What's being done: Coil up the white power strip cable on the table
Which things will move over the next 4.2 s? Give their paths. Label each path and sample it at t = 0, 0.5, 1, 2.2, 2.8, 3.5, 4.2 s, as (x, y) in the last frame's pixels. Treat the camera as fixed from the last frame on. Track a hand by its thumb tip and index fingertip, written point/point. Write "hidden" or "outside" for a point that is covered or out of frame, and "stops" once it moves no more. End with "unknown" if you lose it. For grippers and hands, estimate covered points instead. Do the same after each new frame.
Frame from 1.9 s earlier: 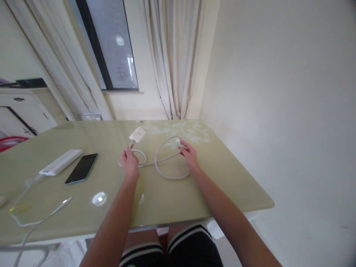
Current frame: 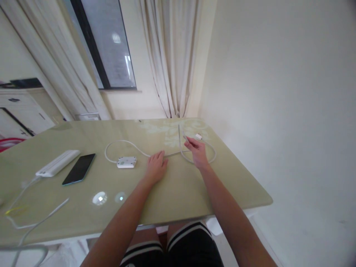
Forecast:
left hand: (165, 158)/(165, 152) (165, 162)/(167, 159) (186, 173)/(190, 163) (158, 159)/(155, 154) (153, 153)/(156, 150) (179, 171)/(178, 171) (139, 148)/(140, 145)
right hand: (184, 143)/(184, 137) (188, 139)/(186, 137) (194, 137)/(193, 139) (198, 137)/(194, 138) (209, 135)/(205, 138) (201, 136)/(200, 135) (201, 139)/(196, 143)

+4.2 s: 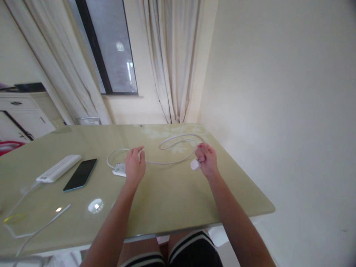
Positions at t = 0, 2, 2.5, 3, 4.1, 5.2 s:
white power strip with cable: (162, 163) (161, 100) (165, 130) (149, 159) (160, 127) (169, 126)
left hand: (142, 153)/(142, 150) (85, 100)/(78, 92) (101, 173)/(96, 166) (133, 184)/(144, 183) (133, 116)/(147, 123) (178, 142)/(176, 145)
right hand: (203, 145)/(198, 149) (258, 72)/(253, 75) (235, 159)/(235, 158) (194, 151)/(193, 147) (182, 116)/(182, 126) (175, 120)/(166, 127)

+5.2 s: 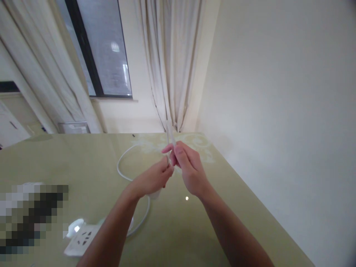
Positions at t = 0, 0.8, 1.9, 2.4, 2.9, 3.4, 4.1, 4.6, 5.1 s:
white power strip with cable: (167, 148) (154, 163) (147, 158) (154, 161) (138, 176) (156, 155) (165, 162) (166, 153) (181, 163)
left hand: (178, 170)/(175, 173) (146, 145)/(157, 159) (135, 142)/(142, 142) (146, 138)/(155, 143) (126, 137)/(135, 142) (150, 144)/(148, 147) (166, 149)/(161, 156) (174, 151)/(167, 150) (168, 164)/(174, 143)
right hand: (176, 146)/(163, 154) (165, 154)/(161, 155) (151, 169)/(151, 155) (155, 165)/(159, 165) (147, 179)/(154, 177) (175, 151)/(179, 166) (159, 175)/(153, 160) (171, 156)/(176, 158) (214, 125)/(203, 145)

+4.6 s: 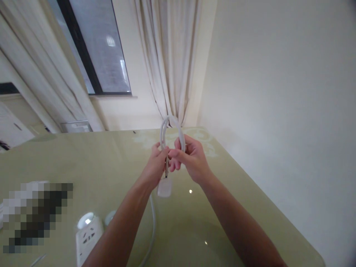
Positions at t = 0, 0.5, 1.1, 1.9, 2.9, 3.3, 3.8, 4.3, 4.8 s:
white power strip with cable: (166, 148) (181, 157) (185, 155) (172, 153) (176, 151) (177, 152) (158, 153) (169, 155) (190, 156)
left hand: (174, 145)/(168, 145) (169, 159)/(174, 138) (177, 158)/(180, 157) (187, 168)/(188, 168) (190, 167)/(190, 164) (195, 171)/(194, 176) (145, 133)/(149, 144) (171, 140)/(180, 153) (197, 172)/(195, 174)
right hand: (170, 150)/(176, 152) (216, 116)/(204, 138) (223, 116)/(215, 137) (174, 140)/(172, 139) (178, 139)/(182, 136) (178, 138)/(176, 132) (153, 166)/(153, 147) (178, 134)/(176, 147) (190, 126)/(188, 136)

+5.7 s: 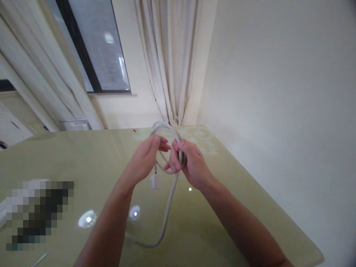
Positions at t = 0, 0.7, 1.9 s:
white power strip with cable: (168, 152) (187, 160) (155, 153)
left hand: (160, 138)/(168, 142) (191, 170)/(186, 169) (146, 132)/(145, 135)
right hand: (176, 142)/(175, 152) (203, 120)/(205, 132) (154, 166)/(158, 169)

